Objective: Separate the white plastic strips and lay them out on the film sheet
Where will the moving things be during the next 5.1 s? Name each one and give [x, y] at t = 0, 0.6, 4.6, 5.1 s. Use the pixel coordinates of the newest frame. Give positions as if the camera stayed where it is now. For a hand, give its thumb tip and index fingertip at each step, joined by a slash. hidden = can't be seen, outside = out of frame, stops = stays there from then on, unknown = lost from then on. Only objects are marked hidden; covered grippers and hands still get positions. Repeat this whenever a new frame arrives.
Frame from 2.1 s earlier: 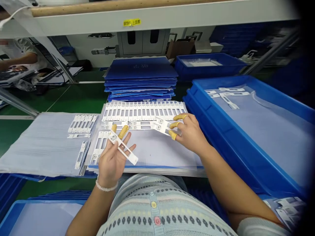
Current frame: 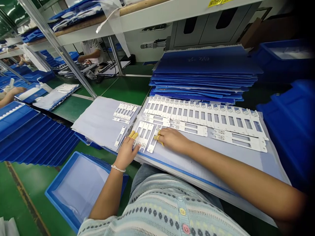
white plastic strip: [154, 139] [152, 139] [153, 131] [153, 131]
right hand: [160, 139]/[158, 141] [156, 140]/[156, 142] outside outside

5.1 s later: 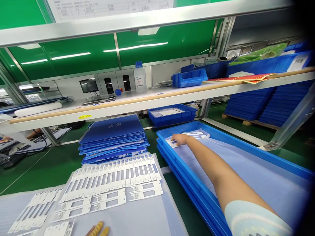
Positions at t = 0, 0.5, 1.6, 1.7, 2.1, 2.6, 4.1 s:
white plastic strip: hidden [163, 135] outside outside outside outside outside
bunch of white plastic strips: [173, 142] [165, 137] outside outside outside outside [89, 233]
right hand: [171, 141]/[172, 139] [166, 142]/[163, 137] outside outside outside outside outside

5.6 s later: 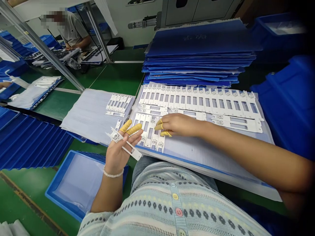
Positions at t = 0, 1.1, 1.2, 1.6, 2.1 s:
white plastic strip: [127, 146] [167, 143] [166, 140] [163, 136] [173, 137]
left hand: [126, 134]/[130, 122] [145, 109]/[180, 106] [146, 116]/[171, 111] [163, 141]/[170, 120] [160, 158]/[160, 138]

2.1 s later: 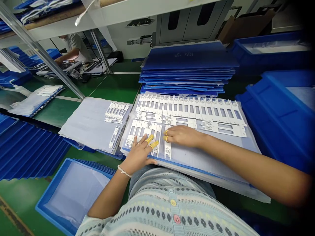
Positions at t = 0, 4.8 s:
white plastic strip: [168, 142] [161, 141]
left hand: [156, 163]/[156, 143] [149, 135]/[142, 126]

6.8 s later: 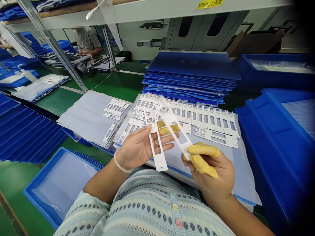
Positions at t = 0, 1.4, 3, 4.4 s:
pair of white plastic strips: [166, 136] [175, 144] [170, 143] [166, 143]
left hand: [152, 125]/[171, 124] [169, 138]/[186, 130] [166, 148]/[171, 140] [157, 160]/[159, 146]

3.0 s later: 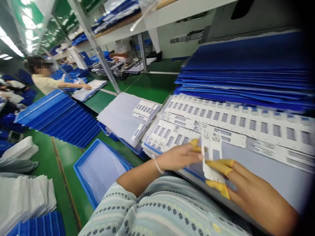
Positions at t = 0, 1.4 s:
pair of white plastic strips: [212, 154] [203, 153]
left hand: [206, 159]/[212, 151] [190, 171]/[193, 155]
right hand: [211, 177]/[205, 168] [207, 176]/[199, 167]

